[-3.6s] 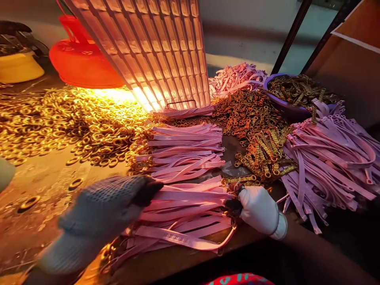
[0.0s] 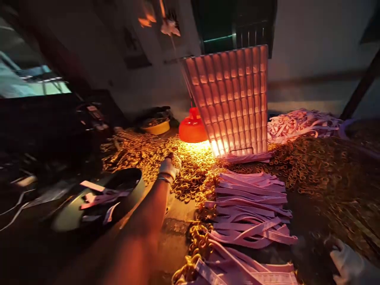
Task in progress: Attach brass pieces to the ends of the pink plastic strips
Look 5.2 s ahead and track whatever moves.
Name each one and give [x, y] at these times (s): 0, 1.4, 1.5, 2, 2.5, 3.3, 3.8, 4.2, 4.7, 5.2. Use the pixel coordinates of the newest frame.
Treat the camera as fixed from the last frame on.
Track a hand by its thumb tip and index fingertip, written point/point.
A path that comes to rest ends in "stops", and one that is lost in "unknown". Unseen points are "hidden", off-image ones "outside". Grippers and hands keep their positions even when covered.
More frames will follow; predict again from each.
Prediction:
handful of brass rings: hidden [217, 190] [239, 211] [280, 273] [281, 270] [299, 266] [288, 280] outside outside outside
bunch of small brass clasps: hidden hidden hidden [308, 237] [304, 228] [315, 251] [338, 240] [335, 260] [318, 271] [293, 259]

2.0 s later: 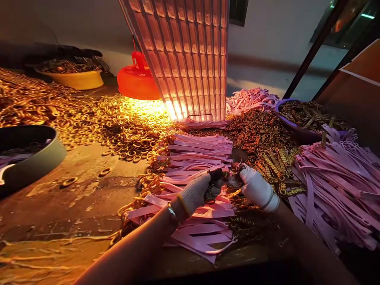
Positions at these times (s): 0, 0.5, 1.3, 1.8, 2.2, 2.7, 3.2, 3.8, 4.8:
handful of brass rings: [213, 190] [214, 188] [226, 184] [216, 190] [206, 197] [192, 206] [201, 204] hidden hidden
bunch of small brass clasps: [237, 171] [235, 165] [239, 177] [252, 168] [245, 174] [233, 180] [224, 183] [223, 183] [226, 192]
left hand: [223, 171]/[224, 177] [224, 169]/[221, 177] [234, 176]/[229, 184] [220, 163]/[218, 165] [220, 170]/[222, 170] [212, 186]/[208, 194] [214, 183]/[208, 193] [214, 183]/[208, 195] [218, 198]/[219, 203]
right hand: [242, 179]/[232, 170] [235, 173]/[231, 165] [244, 189]/[239, 187] [248, 173]/[244, 170] [241, 180]/[235, 178] [225, 189]/[224, 186] [223, 190]/[216, 185] [225, 191]/[223, 191] [225, 203]/[228, 201]

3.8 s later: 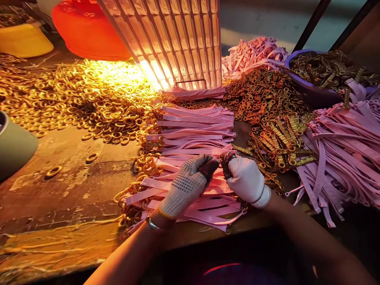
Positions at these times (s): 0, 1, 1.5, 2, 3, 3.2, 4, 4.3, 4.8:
handful of brass rings: hidden hidden hidden [178, 174] [211, 161] [213, 161] [210, 185] [214, 184] hidden
bunch of small brass clasps: [227, 159] [231, 167] [244, 169] [256, 160] [224, 159] [221, 150] [237, 149] [234, 154] [244, 160]
pink plastic strip: [184, 165] [187, 168] [199, 165] hidden hidden hidden hidden hidden hidden
left hand: [218, 160]/[212, 173] [224, 174]/[225, 180] [178, 165]/[184, 165] [187, 155]/[192, 156] [210, 145]/[211, 149] [213, 146]/[220, 146] [221, 169]/[221, 170] [221, 163]/[217, 173] [198, 151]/[197, 156]
right hand: [230, 167]/[228, 167] [231, 179]/[233, 177] [244, 180]/[243, 185] [262, 166]/[259, 165] [226, 175]/[212, 162] [225, 165]/[211, 159] [231, 163]/[221, 151] [234, 163]/[222, 158] [226, 173]/[230, 174]

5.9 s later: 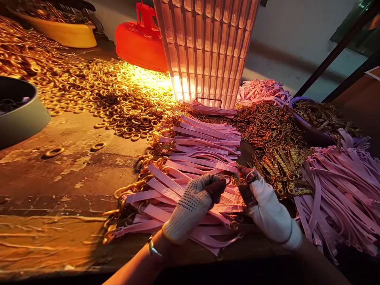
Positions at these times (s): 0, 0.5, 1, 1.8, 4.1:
bunch of small brass clasps: [251, 176] [235, 196] [246, 188] [242, 181] [255, 172]
left hand: [226, 180]/[220, 193] [225, 196]/[222, 207] [238, 178]/[237, 183] [226, 168]/[220, 179] unknown
right hand: [244, 189]/[236, 175] [235, 212]/[237, 209] [243, 195]/[243, 202] [250, 197]/[240, 191] [251, 180]/[249, 179]

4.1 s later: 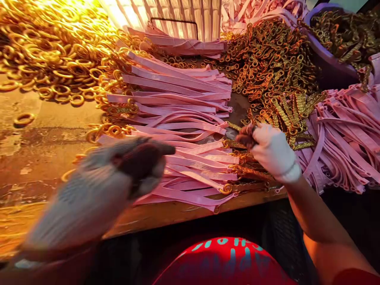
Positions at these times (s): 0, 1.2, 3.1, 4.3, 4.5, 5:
bunch of small brass clasps: [249, 131] [231, 154] [227, 154] [237, 160] [244, 159] [262, 131]
right hand: [244, 141]/[242, 140] [223, 170]/[230, 165] [229, 163]/[224, 156] [240, 169]/[242, 172] [242, 169]/[239, 168] [254, 137]/[253, 139]

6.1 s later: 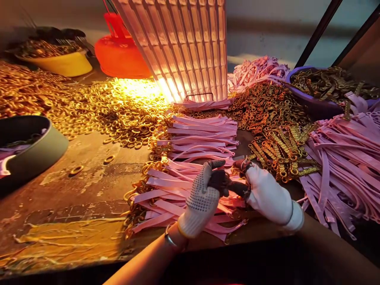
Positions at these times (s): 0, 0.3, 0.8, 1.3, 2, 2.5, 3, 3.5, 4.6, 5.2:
handful of brass rings: [222, 188] [221, 189] [219, 190] [211, 178] [201, 164] [202, 171] [203, 181] [204, 192] [212, 197] hidden
bunch of small brass clasps: [245, 166] [241, 166] [236, 176] [235, 173] [246, 160] [243, 173] [245, 173] [231, 175] [236, 176] [234, 185]
left hand: [224, 177]/[224, 164] [227, 176]/[230, 174] [227, 171]/[223, 181] [232, 182]/[232, 183] [209, 150]/[212, 142] [234, 159]/[235, 159] [229, 157]/[230, 159] [217, 169]/[217, 178] [224, 184]/[223, 193] [225, 192]/[226, 199]
right hand: [237, 183]/[231, 167] [244, 181]/[237, 179] [239, 185]/[239, 187] [242, 184]/[242, 182] [242, 161]/[244, 165] [253, 181]/[249, 182] [255, 184]/[246, 180] [240, 190]/[225, 181] [242, 192]/[231, 181] [237, 195]/[237, 201]

